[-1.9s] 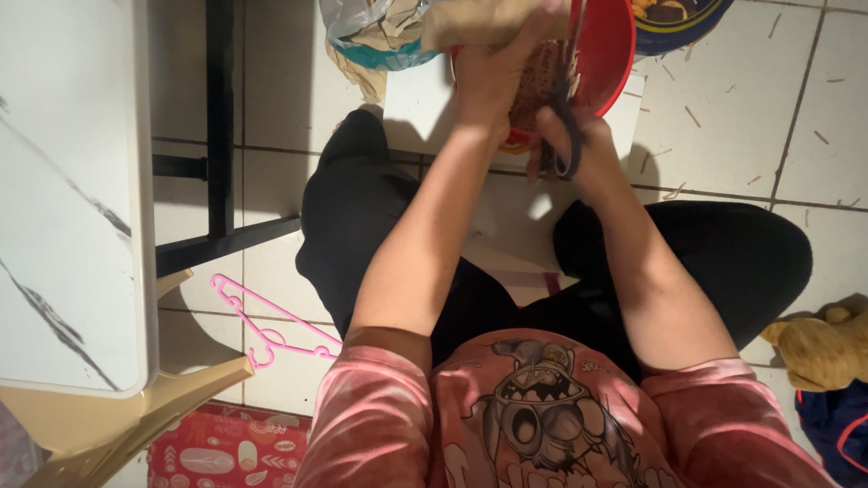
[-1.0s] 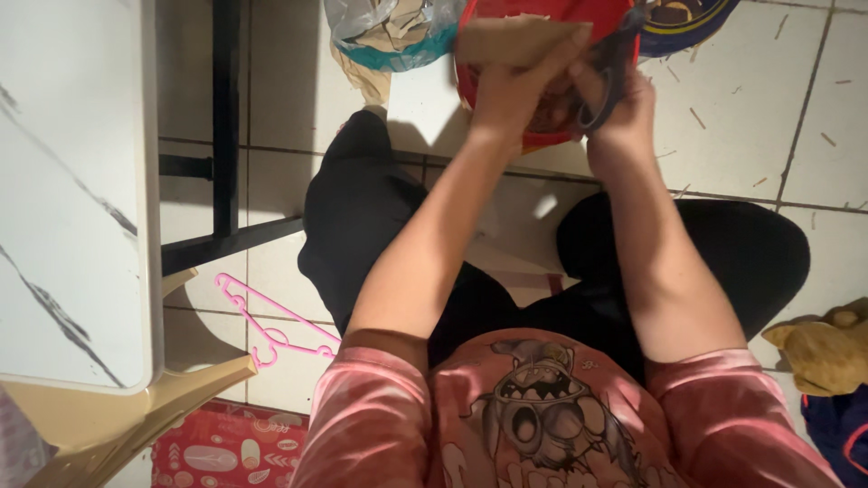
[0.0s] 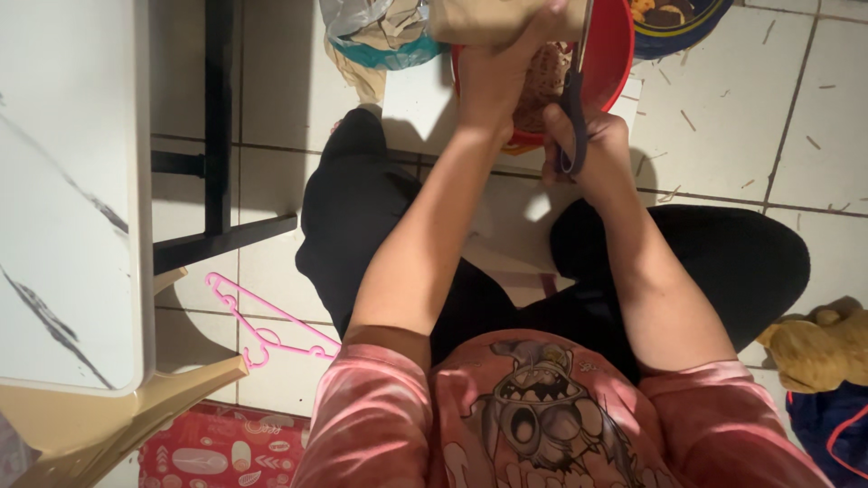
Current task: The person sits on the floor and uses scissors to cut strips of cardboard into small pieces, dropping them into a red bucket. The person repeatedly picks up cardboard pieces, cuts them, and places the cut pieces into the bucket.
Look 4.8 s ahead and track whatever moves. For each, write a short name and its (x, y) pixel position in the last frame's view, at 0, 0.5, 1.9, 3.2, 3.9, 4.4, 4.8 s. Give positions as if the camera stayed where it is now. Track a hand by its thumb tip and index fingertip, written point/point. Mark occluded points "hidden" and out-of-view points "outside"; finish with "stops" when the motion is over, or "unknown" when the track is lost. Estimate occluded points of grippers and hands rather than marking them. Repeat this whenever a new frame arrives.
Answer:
dark-handled scissors: (575, 84) (579, 89) (568, 90) (567, 86) (616, 78) (582, 84) (581, 82)
folded brown cardboard piece: (502, 19) (500, 20) (504, 22) (495, 21) (515, 13) stops
right hand: (551, 108)/(553, 145) (553, 105)/(548, 137) (549, 107)/(538, 144) (539, 111)/(548, 150) (605, 77)/(571, 107) (556, 103)/(553, 136) (554, 102)/(555, 140)

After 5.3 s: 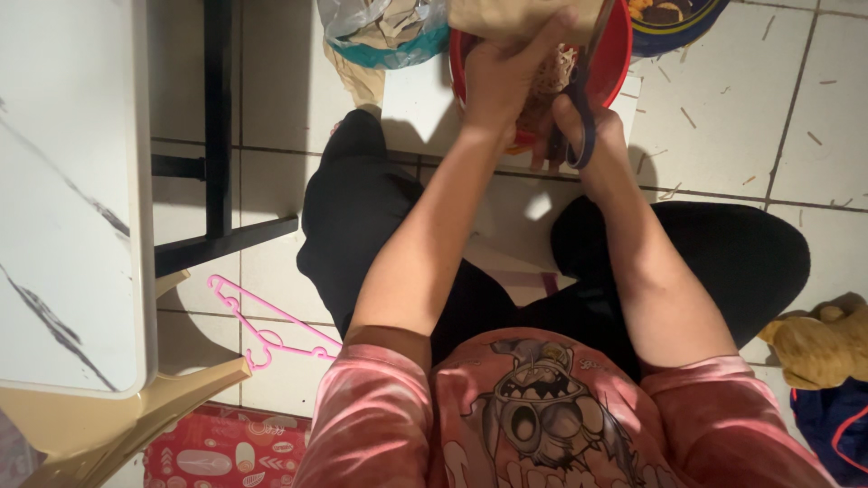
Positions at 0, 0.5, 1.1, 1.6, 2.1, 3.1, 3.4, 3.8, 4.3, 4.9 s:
dark-handled scissors: (579, 81) (580, 80) (576, 83) (570, 91) (571, 86) (571, 87) (572, 87) (566, 91) (567, 87) (633, 64)
right hand: (560, 96)/(545, 130) (552, 100)/(556, 139) (554, 100)/(549, 137) (551, 106)/(540, 143) (546, 106)/(549, 144) (548, 104)/(546, 144) (550, 103)/(545, 142) (546, 107)/(538, 144) (540, 108)/(545, 144) (609, 67)/(584, 85)

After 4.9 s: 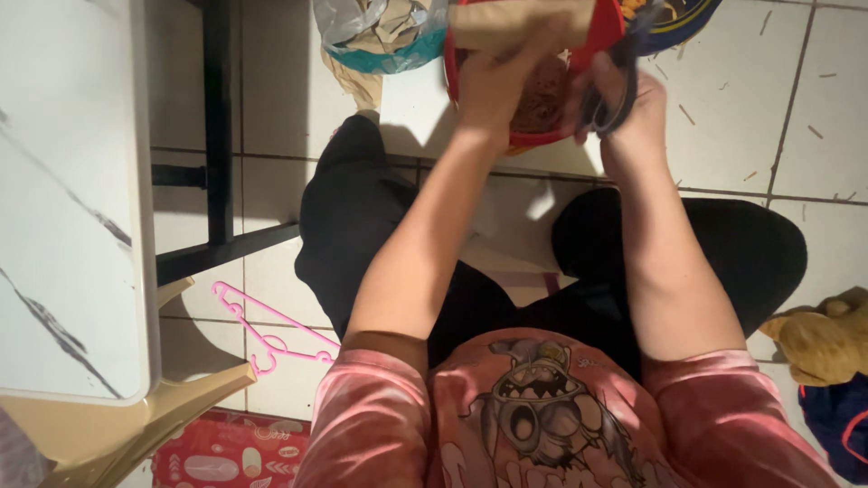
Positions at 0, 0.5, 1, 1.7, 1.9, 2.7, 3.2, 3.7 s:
dark-handled scissors: (625, 61) (573, 89) (573, 84) (570, 87) (572, 85) (567, 90) stops
right hand: (601, 64)/(577, 83) (552, 108)/(545, 133) (549, 104)/(549, 136) (551, 103)/(541, 134) (547, 104)/(546, 138) (548, 105)/(540, 141) (543, 105)/(548, 142) (544, 106)/(541, 142)

